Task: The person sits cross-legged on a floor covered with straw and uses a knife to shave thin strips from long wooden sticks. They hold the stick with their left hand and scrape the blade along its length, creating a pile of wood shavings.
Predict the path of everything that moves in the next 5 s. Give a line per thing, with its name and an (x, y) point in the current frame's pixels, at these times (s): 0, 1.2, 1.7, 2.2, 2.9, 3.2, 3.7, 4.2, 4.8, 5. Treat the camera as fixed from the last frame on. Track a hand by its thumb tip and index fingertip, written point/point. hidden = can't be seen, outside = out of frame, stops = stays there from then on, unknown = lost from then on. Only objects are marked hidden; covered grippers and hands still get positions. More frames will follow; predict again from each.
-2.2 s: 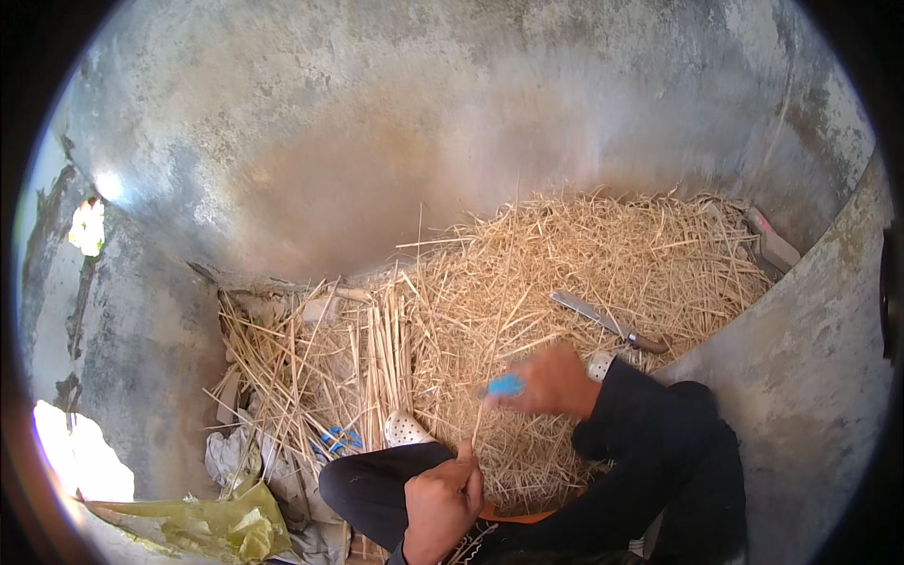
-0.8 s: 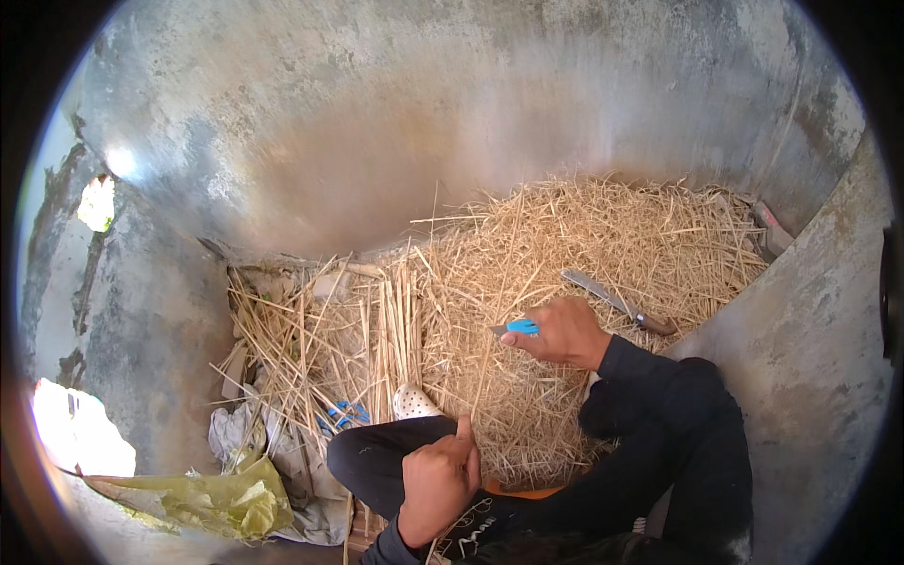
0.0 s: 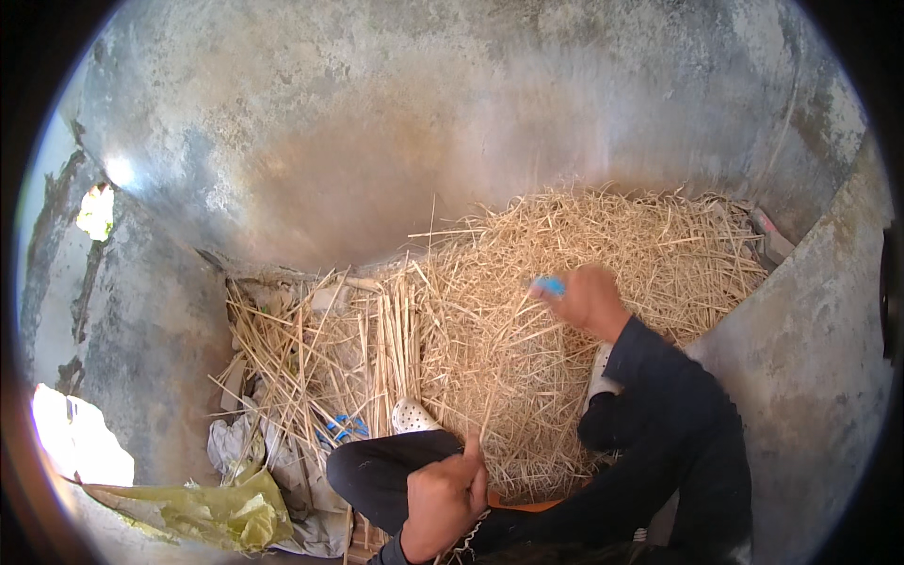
blue utility knife: (549, 287) (521, 355) (523, 370) (538, 335) (565, 277) (565, 278) (561, 291) (618, 253) (523, 382) (525, 360)
long thin wooden stick: (500, 360) (505, 333) (514, 315) (519, 320) (541, 337) (538, 339) (532, 342) (519, 327) (511, 315) (504, 317)
left hand: (476, 464)/(478, 438) (497, 440)/(500, 415) (506, 451)/(503, 416) (510, 469)/(510, 440) (509, 502)/(508, 473) (500, 506)/(499, 471) (491, 503)/(494, 466) (482, 486)/(483, 461) (472, 423)/(492, 436) (474, 418)/(492, 432)
right hand: (524, 310)/(557, 308) (513, 355)/(534, 340) (509, 378)/(543, 359) (521, 336)/(560, 321) (541, 296)/(565, 300) (539, 313)/(564, 308) (538, 314)/(564, 310) (592, 241)/(612, 267) (501, 402)/(540, 372) (506, 390)/(548, 362)

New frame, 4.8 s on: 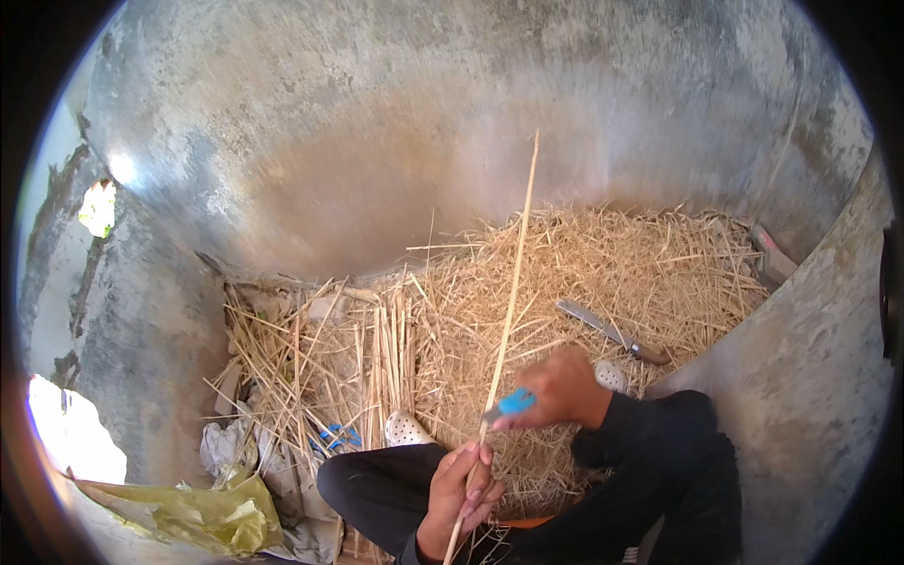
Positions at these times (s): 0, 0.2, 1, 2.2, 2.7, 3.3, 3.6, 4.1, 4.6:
blue utility knife: (516, 403) (518, 380) (518, 407) (581, 274) (645, 251) (512, 393) (531, 357) (530, 364) (562, 294)
long thin wooden stick: (506, 336) (498, 338) (522, 325) (535, 361) (511, 360) (512, 321) (515, 318) (510, 322) (530, 341)
left hand: (464, 441)/(482, 455) (466, 437)/(483, 452) (470, 462)/(485, 481) (468, 520)/(474, 536) (460, 507)/(470, 523) (468, 447)/(491, 462) (475, 452)/(495, 469) (472, 459)/(491, 477) (488, 484)/(498, 505)
right hand: (493, 422)/(534, 393) (498, 410)/(541, 383) (504, 404)/(544, 378) (563, 274)/(593, 277) (627, 234)/(645, 271) (501, 403)/(543, 375) (512, 360)/(552, 335) (513, 390)/(553, 357) (540, 312)/(565, 315)

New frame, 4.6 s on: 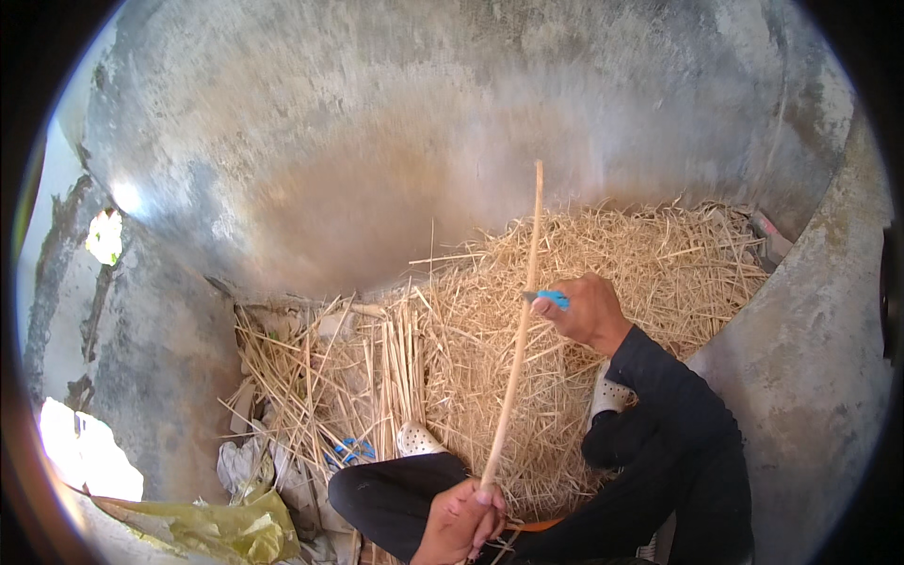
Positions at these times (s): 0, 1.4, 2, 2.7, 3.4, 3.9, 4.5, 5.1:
blue utility knife: (552, 298) (542, 329) (577, 264) (643, 239) (539, 315) (588, 261) (529, 330) (522, 372)
long thin wooden stick: (520, 346) (518, 352) (536, 364) (511, 372) (512, 362) (552, 383) (514, 358) (505, 369)
left hand: (485, 486)/(497, 507) (476, 503)/(503, 491) (486, 525)/(506, 517) (460, 523)/(481, 509) (478, 527)/(480, 497) (488, 554)/(487, 525) (486, 453)/(502, 433) (487, 484)/(483, 453)
right hand: (530, 318)/(558, 318) (530, 322)/(554, 319) (557, 268)/(591, 275) (622, 224)/(639, 252) (520, 335)/(551, 331) (562, 255)/(593, 283) (501, 345)/(513, 340) (505, 390)/(546, 373)

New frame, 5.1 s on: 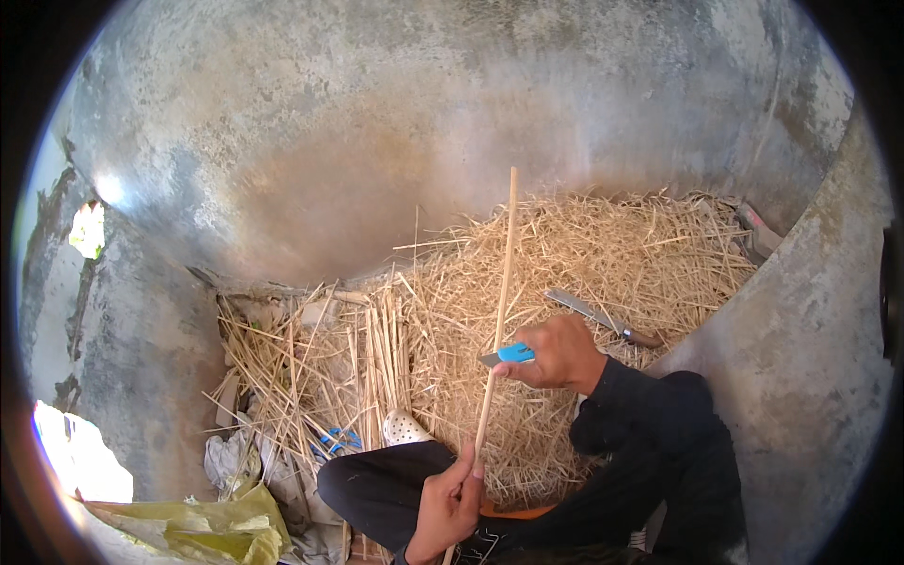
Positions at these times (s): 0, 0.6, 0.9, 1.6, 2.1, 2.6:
blue utility knife: (514, 353) (525, 316) (546, 266) (517, 357) (527, 308) (529, 318)
long thin wooden stick: (497, 350) (504, 354) (511, 351) (510, 335) (541, 348) (499, 341)
left hand: (480, 469)/(476, 438) (487, 492)/(487, 466) (491, 500)/(492, 474) (489, 449)/(489, 421) (490, 486)/(486, 454) (487, 460)/(482, 430)
right hand: (498, 372)/(538, 355) (508, 339)/(546, 329) (525, 275)/(562, 280) (503, 370)/(540, 346) (503, 336)/(543, 328) (505, 348)/(540, 333)

